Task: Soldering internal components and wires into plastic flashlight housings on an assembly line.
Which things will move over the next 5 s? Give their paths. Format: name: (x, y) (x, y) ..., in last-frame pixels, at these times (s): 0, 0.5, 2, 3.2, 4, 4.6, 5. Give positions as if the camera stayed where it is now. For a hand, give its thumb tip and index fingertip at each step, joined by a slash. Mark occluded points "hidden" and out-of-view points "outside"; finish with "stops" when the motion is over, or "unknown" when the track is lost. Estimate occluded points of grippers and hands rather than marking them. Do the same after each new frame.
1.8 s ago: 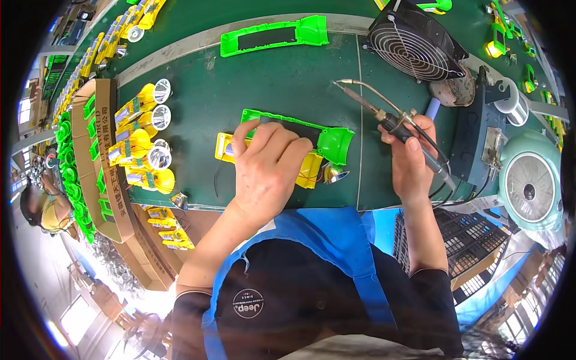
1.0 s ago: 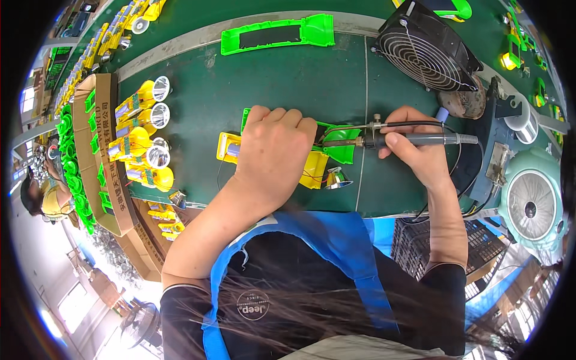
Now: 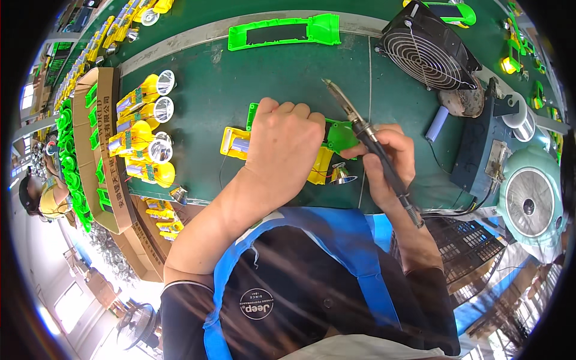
soldering iron: (373, 146) (409, 146) (382, 155) (380, 162) (377, 167) (385, 161) (382, 165)
green flashlight cover: (320, 131) (303, 126) stops
yellow flashlight body: (275, 155) (275, 155) (287, 160) stops
left hand: (309, 131)/(306, 135) (242, 169)/(210, 146) (273, 168)/(279, 166) (274, 168)/(278, 165) (280, 169)/(279, 165) stops
right hand: (364, 156)/(375, 133) (420, 157)/(417, 135) (375, 148)/(373, 143) (380, 157)/(377, 148) (373, 162)/(372, 151) (386, 157)/(383, 146) (382, 162)/(379, 150)

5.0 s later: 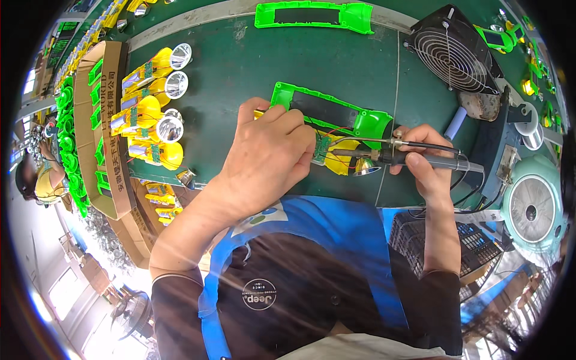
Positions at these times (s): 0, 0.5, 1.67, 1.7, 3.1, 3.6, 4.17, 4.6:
soldering iron: (405, 158) (440, 116) (388, 130) (386, 130) (478, 220) (402, 163) (394, 164) (401, 163)
yellow flashlight body: (311, 148) outside stops
yellow flashlight body: hidden hidden outside outside (319, 116) (314, 114) stops
left hand: (301, 152)/(301, 151) (297, 103)/(300, 91) outside outside (304, 97)/(323, 81) (313, 122)/(316, 119) (310, 122)/(311, 118) (310, 121)/(311, 116)
right hand: (407, 155)/(403, 143) (453, 132)/(451, 107) (379, 139)/(391, 122) (375, 138)/(387, 122) (470, 241)/(486, 219) (402, 158)/(405, 152) (388, 161)/(396, 154) (394, 164)/(400, 154)

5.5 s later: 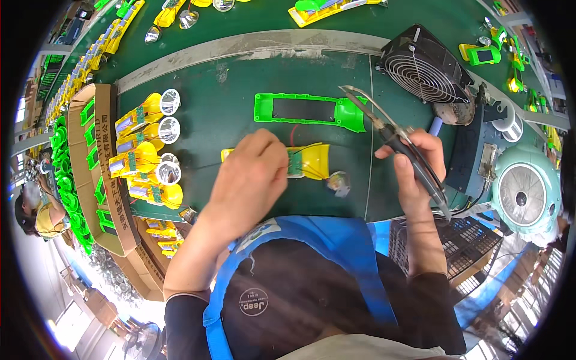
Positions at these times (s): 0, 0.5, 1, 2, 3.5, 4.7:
soldering iron: (400, 147) (381, 139) (387, 149) (391, 148) (399, 125) (405, 150)
green flashlight cover: (311, 111) (324, 126) (329, 139) (329, 138) (343, 145) (326, 141)
left hand: (278, 168)/(279, 162) (309, 129)/(309, 123) (295, 135)/(295, 134) (294, 131)/(293, 132) (302, 151)/(302, 146) (316, 139)/(318, 141)
right hand: (395, 154)/(406, 138) (359, 132)/(369, 115) (381, 143)/(379, 139) (392, 144)/(391, 138) (392, 125)/(394, 114) (396, 143)/(394, 138)

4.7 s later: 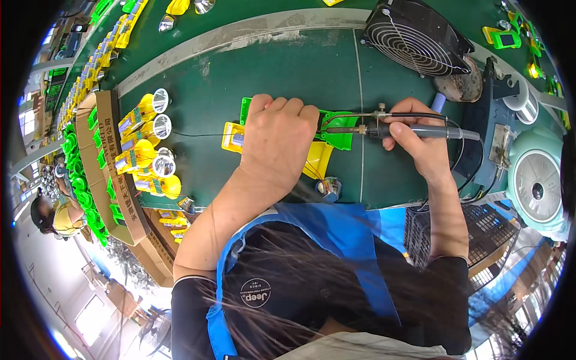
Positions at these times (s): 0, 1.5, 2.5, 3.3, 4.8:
soldering iron: (400, 131) (393, 130) (375, 153) (397, 153) (410, 148)
green flashlight cover: (311, 124) (300, 114) (300, 114) (300, 114) outside
yellow flashlight body: (277, 149) (277, 149) (291, 151) (291, 150) outside
left hand: (302, 123)/(304, 125) (240, 179)/(240, 168) (278, 155)/(281, 155) (277, 152)/(279, 153) outside
right hand: (389, 124)/(389, 119) (396, 135)/(397, 116) (366, 146)/(366, 140) (401, 153)/(397, 140) (422, 149)/(411, 138)

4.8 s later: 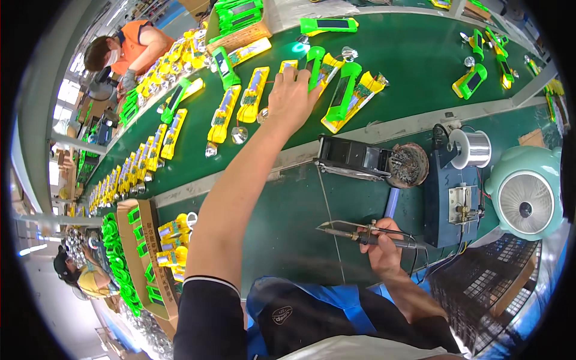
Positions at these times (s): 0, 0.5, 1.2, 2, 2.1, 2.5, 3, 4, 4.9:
soldering iron: (373, 238) (380, 220) (362, 217) (371, 209) (365, 212) (354, 217) (367, 236) (397, 236) (338, 239)
green flashlight cover: (313, 66) (342, 64) stops
yellow flashlight body: (324, 74) (351, 75) stops
bunch of green flashlight covers: (144, 252) (144, 252) (147, 248) (148, 251) (148, 241) (150, 227) (168, 230) (274, 194) (274, 194)
green flashlight cover: hidden hidden hidden hidden hidden hidden hidden (277, 229) (301, 256)
yellow flashlight body: (254, 94) (254, 94) (254, 94) (254, 94) (254, 94) (254, 94) (254, 94) (254, 94) (299, 58)
left hand: (319, 90)/(307, 74) (134, 282)/(128, 266) (164, 281)/(159, 251) (156, 265)/(140, 238) (158, 262)/(137, 226) (156, 241)/(138, 223) (162, 242)/(144, 226) (283, 239)/(282, 230) (320, 73)/(308, 58)
right hand: (382, 238)/(375, 230) (399, 230)/(387, 209) (373, 220)/(368, 214) (376, 211)/(377, 203) (373, 214)/(369, 208) (364, 222)/(360, 211) (380, 239)/(376, 228) (414, 240)/(408, 229) (339, 251)/(343, 233)

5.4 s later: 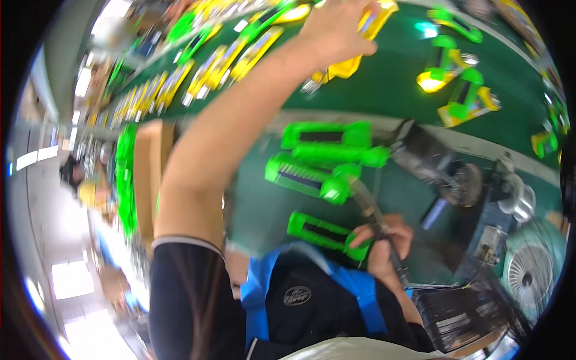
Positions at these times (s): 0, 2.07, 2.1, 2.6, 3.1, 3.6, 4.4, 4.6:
soldering iron: (378, 227) (360, 209) (359, 205) (386, 267) (370, 264) (368, 264) (370, 262) (381, 265)
green flashlight cover: (328, 236) (327, 208) stops
yellow flashlight body: (351, 52) (273, 222) (278, 229) (313, 228) stops
left hand: (366, 43)/(369, 9) (266, 234)/(258, 185) (269, 253)/(262, 204) (307, 220)/(318, 209) (309, 232)/(310, 231) stops
right hand: (379, 245)/(383, 226) (353, 221)/(363, 206) (353, 216)/(363, 200) (390, 271)/(395, 259) (368, 262)/(376, 257) (364, 261)/(372, 256) (368, 264)/(375, 258) (372, 269)/(386, 257)

